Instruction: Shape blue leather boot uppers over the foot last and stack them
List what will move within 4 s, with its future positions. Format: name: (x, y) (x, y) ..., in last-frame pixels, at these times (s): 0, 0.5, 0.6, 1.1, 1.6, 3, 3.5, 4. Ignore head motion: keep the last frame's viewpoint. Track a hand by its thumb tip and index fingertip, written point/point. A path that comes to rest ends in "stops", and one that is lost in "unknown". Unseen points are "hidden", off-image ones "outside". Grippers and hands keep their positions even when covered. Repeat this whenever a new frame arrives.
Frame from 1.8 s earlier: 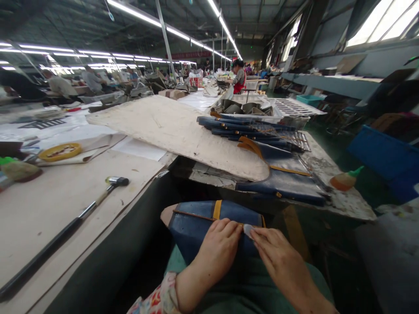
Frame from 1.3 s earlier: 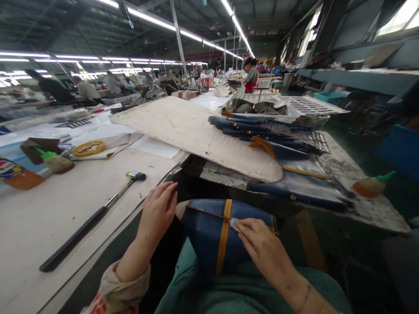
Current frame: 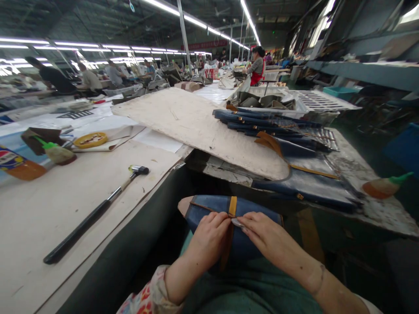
black-handled mallet: (103, 207) (103, 207) (103, 207) (103, 207) (103, 207) (117, 213) (191, 255) (195, 255)
small gray-white scraper tool: (238, 223) (235, 214) (235, 215) (224, 217) (202, 207) (260, 235) (260, 235) (264, 237)
left hand: (225, 229)/(232, 224) (226, 231)/(232, 223) (225, 231)/(233, 223) (213, 226)/(221, 215) (192, 218)/(198, 207) (129, 211)/(126, 216) (196, 253)/(194, 265) (198, 259)/(195, 272)
right hand: (244, 228)/(233, 222) (243, 224)/(234, 214) (244, 223)/(234, 214) (234, 223)/(222, 217) (206, 213)/(199, 210) (269, 252)/(258, 236) (270, 251)/(259, 235) (275, 255)/(262, 238)

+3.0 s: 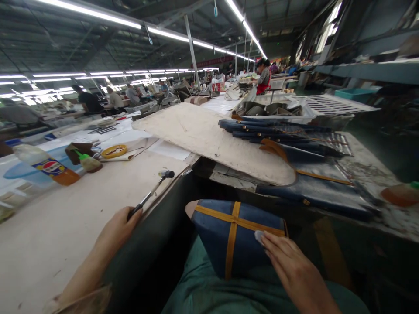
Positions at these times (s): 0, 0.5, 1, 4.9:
black-handled mallet: (134, 211) (193, 249) (196, 250) hidden
small gray-white scraper tool: (260, 236) (260, 236) (263, 238) (375, 215)
left hand: (144, 210)/(140, 215) (198, 247)/(197, 260) (200, 253)/(198, 267) (238, 196)/(238, 193)
right hand: (268, 253)/(258, 237) (270, 251)/(259, 236) (274, 256)/(261, 239) (363, 217)/(364, 221)

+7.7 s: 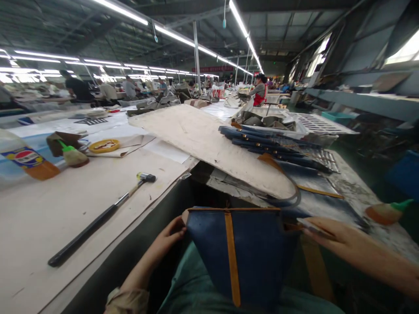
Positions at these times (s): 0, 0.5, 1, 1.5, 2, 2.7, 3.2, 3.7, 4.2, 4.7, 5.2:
blue leather upper with tan stripe: (237, 251) (240, 243) (233, 237) (230, 241) (232, 242) (234, 245) (233, 248) (232, 248) (234, 247) (233, 244) (232, 249)
small gray-white scraper tool: (310, 227) (295, 280) (308, 288) (317, 259) (297, 247) (246, 236) (245, 239) (241, 239) (240, 236) (238, 229) (230, 231)
left hand: (185, 232)/(186, 217) (238, 242)/(251, 232) (250, 259)/(265, 248) (275, 261)/(284, 248) (276, 261)/(280, 247) (233, 245)/(242, 234) (222, 256)/(233, 238) (225, 253)/(232, 237) (232, 244)/(237, 240) (232, 245)/(239, 234) (221, 242)/(228, 230)
right hand: (304, 232)/(303, 230) (307, 284)/(287, 267) (300, 285)/(288, 263) (300, 252)/(289, 241) (304, 266)/(292, 245) (253, 248)/(243, 236) (252, 248)/(243, 238) (248, 246)/(239, 240) (248, 243)/(238, 235) (246, 237)/(238, 229) (243, 241)/(230, 232)

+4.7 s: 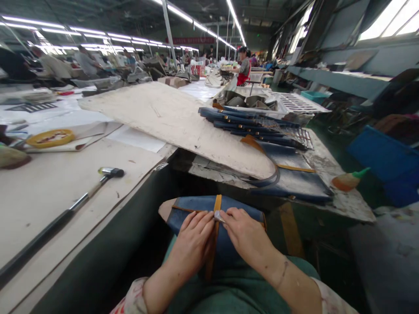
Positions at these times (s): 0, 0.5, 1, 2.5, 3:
black-handled mallet: (65, 217) (65, 217) (65, 217) (117, 243) (174, 264)
small gray-white scraper tool: (219, 215) (209, 220) (189, 213) (238, 232) (239, 233)
left hand: (212, 232)/(219, 221) (201, 232)/(208, 219) (181, 225)/(188, 213) (123, 239)/(124, 252) (180, 263)/(181, 271)
right hand: (227, 223)/(219, 215) (222, 227)/(209, 221) (200, 220)/(188, 215) (249, 251)/(237, 234) (252, 250)/(239, 234)

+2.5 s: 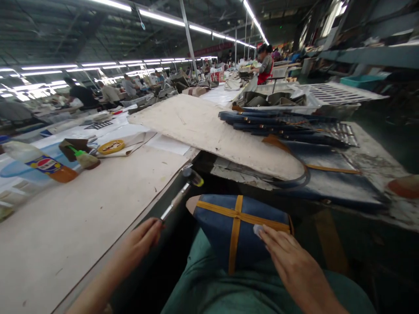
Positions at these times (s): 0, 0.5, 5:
blue leather upper with tan stripe: (331, 175) (331, 175) (338, 152)
black-handled mallet: (157, 225) (198, 248) (114, 204)
small gray-white scraper tool: (259, 230) (260, 231) (414, 108)
left hand: (161, 223)/(162, 234) (204, 248)/(206, 256) (247, 199)/(247, 206)
right hand: (272, 250)/(258, 232) (274, 248)/(259, 232) (382, 111)/(375, 116)

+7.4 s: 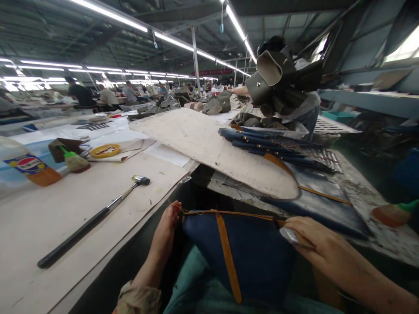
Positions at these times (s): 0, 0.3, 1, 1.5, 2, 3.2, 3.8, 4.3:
blue leather upper with tan stripe: (232, 253) (239, 255) (243, 243) (238, 260) (239, 256) (241, 245) (240, 242) (239, 249)
small gray-white scraper tool: (292, 236) (312, 275) (303, 259) (307, 262) (314, 294) (324, 251) (288, 249) (248, 238)
left hand: (172, 206)/(179, 202) (182, 217)/(183, 229) (259, 297)/(282, 285) unknown
right hand: (292, 242)/(282, 232) (303, 273)/(295, 263) (292, 258)/(288, 264) (295, 262)/(291, 261) (300, 288)/(294, 281) (313, 248)/(297, 240) (298, 265)/(283, 250) (258, 251)/(246, 238)

